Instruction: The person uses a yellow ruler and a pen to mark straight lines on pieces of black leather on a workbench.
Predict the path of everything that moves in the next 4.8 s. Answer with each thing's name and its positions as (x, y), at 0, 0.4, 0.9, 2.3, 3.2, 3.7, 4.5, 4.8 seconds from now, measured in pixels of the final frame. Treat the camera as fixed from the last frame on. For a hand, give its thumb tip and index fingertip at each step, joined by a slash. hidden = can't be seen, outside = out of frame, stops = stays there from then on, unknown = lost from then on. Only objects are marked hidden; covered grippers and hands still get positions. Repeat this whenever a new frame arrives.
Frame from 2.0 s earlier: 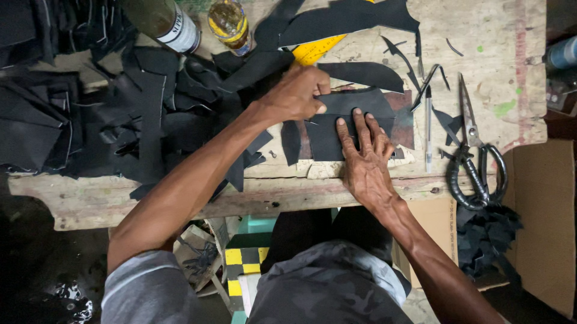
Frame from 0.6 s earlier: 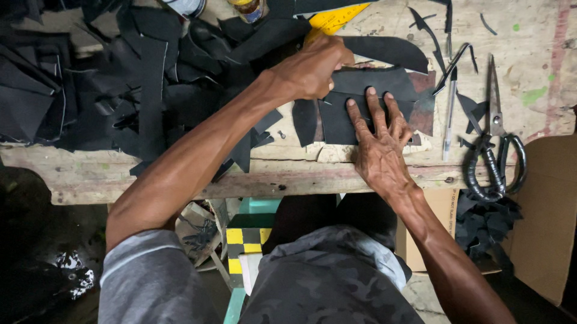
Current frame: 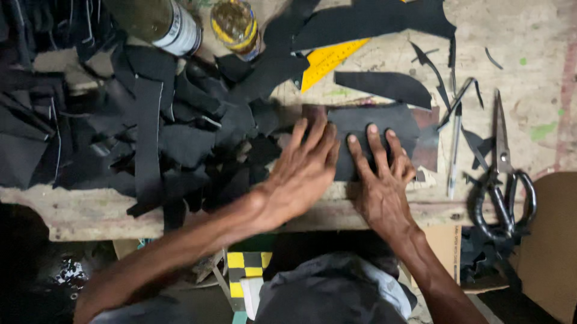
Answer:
wide tapered black leather piece: (371, 119) (371, 119) (366, 126) (379, 119) (379, 119) (383, 122) (387, 118) (387, 118)
left hand: (323, 166)/(329, 139) (321, 179)/(330, 148) (322, 182)/(327, 154) (346, 120)/(350, 105) (347, 111)/(355, 108) (348, 116)/(352, 109) (327, 80)/(338, 76) (343, 112)/(344, 100)
right hand: (356, 188)/(352, 141) (353, 190)/(353, 145) (355, 170)/(345, 132) (356, 169)/(362, 135) (356, 172)/(360, 141) stops

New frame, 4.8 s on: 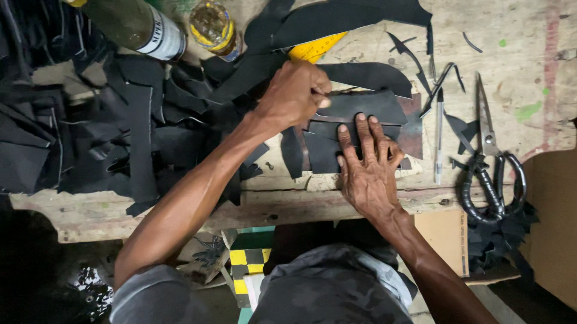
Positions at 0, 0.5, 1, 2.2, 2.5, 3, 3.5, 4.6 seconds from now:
curved black leather piece: (368, 75) (368, 75) (368, 75) (370, 65) (358, 22) stops
left hand: (324, 102)/(324, 90) (323, 99)/(324, 92) (318, 99)/(323, 92) (333, 62)/(338, 52) (328, 68)/(323, 54) (317, 88)/(322, 81) (321, 89)/(319, 84) (314, 94)/(323, 82)
right hand: (341, 161)/(341, 130) (342, 160)/(342, 129) (343, 160)/(342, 129) (343, 160)/(343, 127) (343, 158)/(343, 127) (344, 157)/(343, 125) (344, 157)/(344, 125) (353, 153)/(356, 114)

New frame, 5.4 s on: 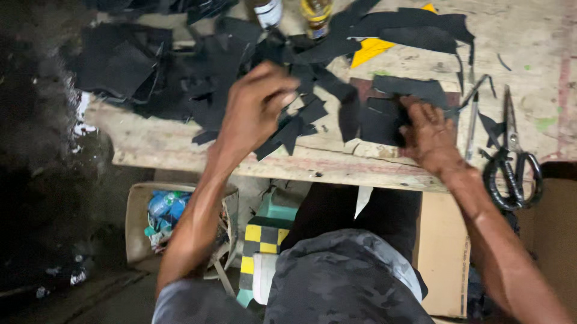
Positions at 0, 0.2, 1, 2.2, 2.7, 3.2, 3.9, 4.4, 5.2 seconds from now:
long black leather strip: (230, 76) (230, 76) (230, 76) hidden hidden (197, 77) (226, 81) stops
small leaf-shaped black leather scrap: (349, 117) (349, 117) (349, 117) (349, 117) (349, 117) (349, 117) (337, 81) (326, 79) (316, 81)
heap of black leather scraps: (275, 90) (275, 90) (275, 90) (260, 92) (264, 96) (245, 91) stops
left hand: (288, 99)/(293, 86) (235, 145)/(237, 133) (234, 102)/(221, 81) (229, 77)/(236, 63) (251, 94)/(253, 62) (197, 49)/(182, 30) (214, 43)/(204, 42) (226, 40)/(208, 24) (240, 50)/(221, 5)
right hand: (401, 146)/(404, 105) (406, 124)/(404, 92) (380, 226)/(384, 225) (379, 219)/(383, 219) (379, 219)/(387, 221) (371, 166)/(373, 162) (348, 68)/(349, 70) (334, 85)/(338, 62) (334, 91)/(334, 67)

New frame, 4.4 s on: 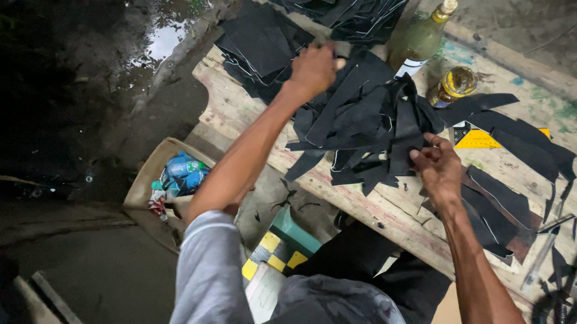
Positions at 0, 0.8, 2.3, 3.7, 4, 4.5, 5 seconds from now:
heap of black leather scraps: (368, 121) (368, 121) (380, 124) (365, 121) stops
tapered black leather strip: hidden hidden hidden hidden hidden (326, 106) (388, 128)
left hand: (341, 66)/(333, 46) (353, 82)/(363, 40) (347, 129)/(364, 103) (301, 156)/(293, 123) (286, 162)/(294, 142) (296, 112)/(307, 102) (332, 128)/(344, 119)
right hand: (413, 154)/(426, 137) (409, 159)/(419, 138) (365, 180)/(383, 154) (371, 196)/(381, 166) (369, 192)/(369, 179) (382, 178)/(384, 168) (413, 123)/(415, 126)

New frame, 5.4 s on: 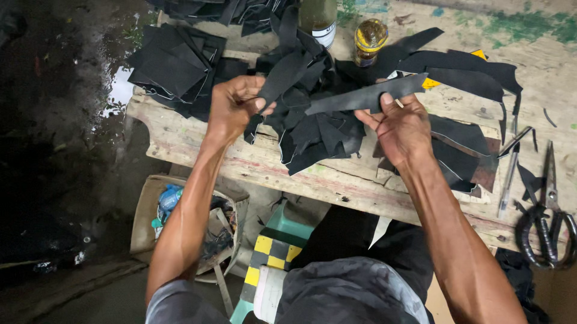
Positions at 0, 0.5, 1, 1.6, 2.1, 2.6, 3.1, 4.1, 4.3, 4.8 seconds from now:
tapered black leather strip: (365, 96) (379, 105) (356, 169) (408, 192) (434, 141) (420, 148) stops
rounded black leather strip: (282, 78) (292, 80) (322, 176) (366, 169) (377, 157) (388, 150) (390, 152) (389, 151) (393, 151) (388, 149)
left hand: (263, 101)/(267, 84) (268, 104)/(273, 84) (335, 188)/(336, 181) (382, 179)/(382, 175) (390, 172)/(385, 154) (394, 172)/(392, 136) (396, 175)/(391, 152) (400, 159)/(384, 156) (401, 159)/(388, 161) (398, 156)/(387, 165)
right hand: (387, 100)/(385, 90) (378, 118)/(393, 110) (355, 175)/(362, 174) (431, 213)/(441, 212) (455, 164)/(444, 147) (455, 166)/(425, 154) (450, 164)/(424, 155) (433, 175)/(425, 158) (436, 177)/(425, 155) (458, 186)/(426, 155)

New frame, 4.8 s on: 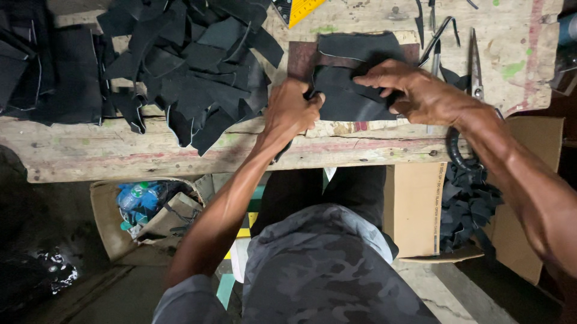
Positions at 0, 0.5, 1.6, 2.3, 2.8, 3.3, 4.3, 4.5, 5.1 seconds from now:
broad black leather panel: (347, 107) (347, 107) (345, 98) (350, 95) (352, 103) stops
tapered black leather strip: (349, 81) (356, 80) (358, 78) (361, 78) (357, 81) (357, 81) (366, 90) stops
rounded black leather strip: (309, 92) (313, 90) (343, 24) (348, 34) (346, 33) (345, 33) (356, 46) stops
left hand: (323, 96)/(313, 111) (326, 95)/(314, 108) (331, 41)/(328, 28) (329, 49)/(334, 33) (322, 24)/(332, 14) (337, 64)/(330, 49) (335, 83)/(349, 39) (335, 80)/(346, 40) (334, 82)/(344, 42)
right hand: (399, 112)/(355, 86) (387, 127)/(354, 96) (357, 131)/(349, 90) (359, 126)/(354, 87) (358, 128)/(348, 92) (359, 128)/(351, 91) (403, 127)/(380, 112) (383, 126)/(381, 117) (365, 132)/(361, 105)

